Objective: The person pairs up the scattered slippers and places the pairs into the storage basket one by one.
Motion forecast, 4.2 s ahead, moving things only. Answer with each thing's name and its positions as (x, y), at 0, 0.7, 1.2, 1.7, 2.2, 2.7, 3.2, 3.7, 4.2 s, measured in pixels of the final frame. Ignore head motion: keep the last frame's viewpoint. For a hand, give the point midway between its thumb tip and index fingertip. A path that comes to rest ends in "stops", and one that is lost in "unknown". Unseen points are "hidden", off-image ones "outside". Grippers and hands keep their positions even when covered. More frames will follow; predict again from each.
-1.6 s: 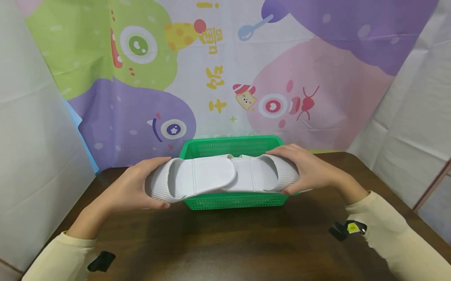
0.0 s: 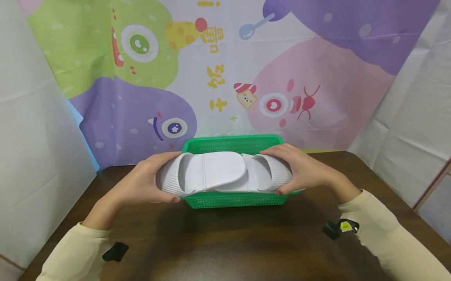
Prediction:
light gray slipper: (197, 173) (201, 173) (203, 174) (205, 176) (205, 176) (206, 177) (208, 177) (211, 177) (214, 177)
left hand: (180, 175) (186, 174) (187, 175) (188, 177) (188, 177) (189, 177) (191, 177) (194, 176) (198, 176)
right hand: (263, 171) (262, 172) (260, 173) (260, 173) (258, 173) (256, 173) (252, 173) stops

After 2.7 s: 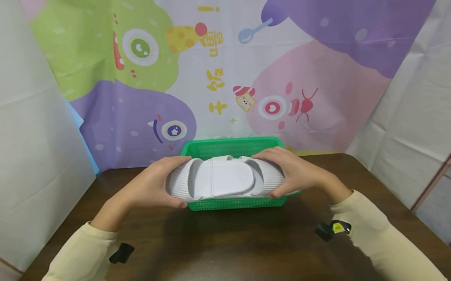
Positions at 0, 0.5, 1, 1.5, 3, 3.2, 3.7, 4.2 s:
light gray slipper: (206, 179) (207, 179) (210, 178) (213, 178) (219, 178) (220, 178) (222, 178) (225, 177)
left hand: (189, 179) (190, 178) (194, 178) (197, 177) (204, 177) (205, 176) (208, 176) (213, 175)
right hand: (255, 175) (252, 174) (252, 175) (251, 175) (247, 176) stops

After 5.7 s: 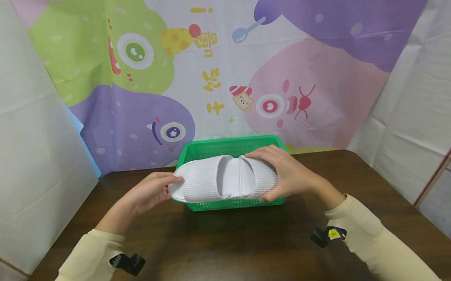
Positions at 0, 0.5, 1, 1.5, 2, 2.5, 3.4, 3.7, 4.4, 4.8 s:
light gray slipper: (222, 178) (222, 180) (224, 179) (222, 180) (217, 181) (213, 177) (214, 178) (215, 179) (214, 180) (211, 174)
light gray slipper: (255, 177) (256, 180) (256, 179) (253, 180) (249, 179) (244, 173) (243, 176) (243, 177) (242, 179) (242, 174)
left hand: (186, 178) (188, 180) (191, 180) (186, 178) (181, 180) (176, 179) (177, 179) (179, 180) (177, 178) (170, 165)
right hand: (248, 176) (248, 178) (248, 178) (253, 172) (271, 162) (272, 165) (265, 171) (265, 173) (262, 176) (262, 171)

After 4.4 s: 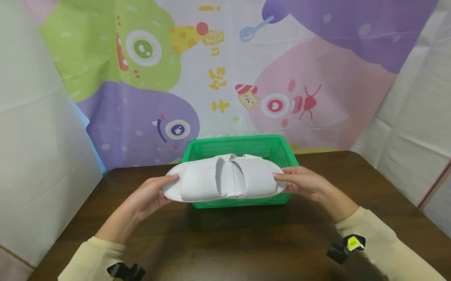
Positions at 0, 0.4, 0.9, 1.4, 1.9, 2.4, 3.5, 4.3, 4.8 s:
light gray slipper: (219, 178) (216, 172) (214, 170) (214, 170) (217, 166) (219, 163) (221, 154) stops
light gray slipper: (247, 177) (247, 173) (245, 171) (244, 169) (247, 165) (248, 160) (247, 151) (243, 144) (241, 145)
left hand: (182, 175) (175, 162) (172, 163) (172, 166) (167, 167) (174, 173) (182, 176) stops
right hand: (267, 175) (267, 169) (267, 167) (268, 165) (271, 160) (273, 155) (273, 143) (269, 137) (264, 136)

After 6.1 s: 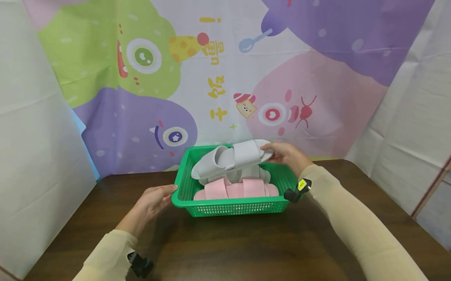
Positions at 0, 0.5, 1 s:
light gray slipper: (239, 154) (242, 160) (243, 163)
right hand: (259, 148) (262, 154) (260, 158)

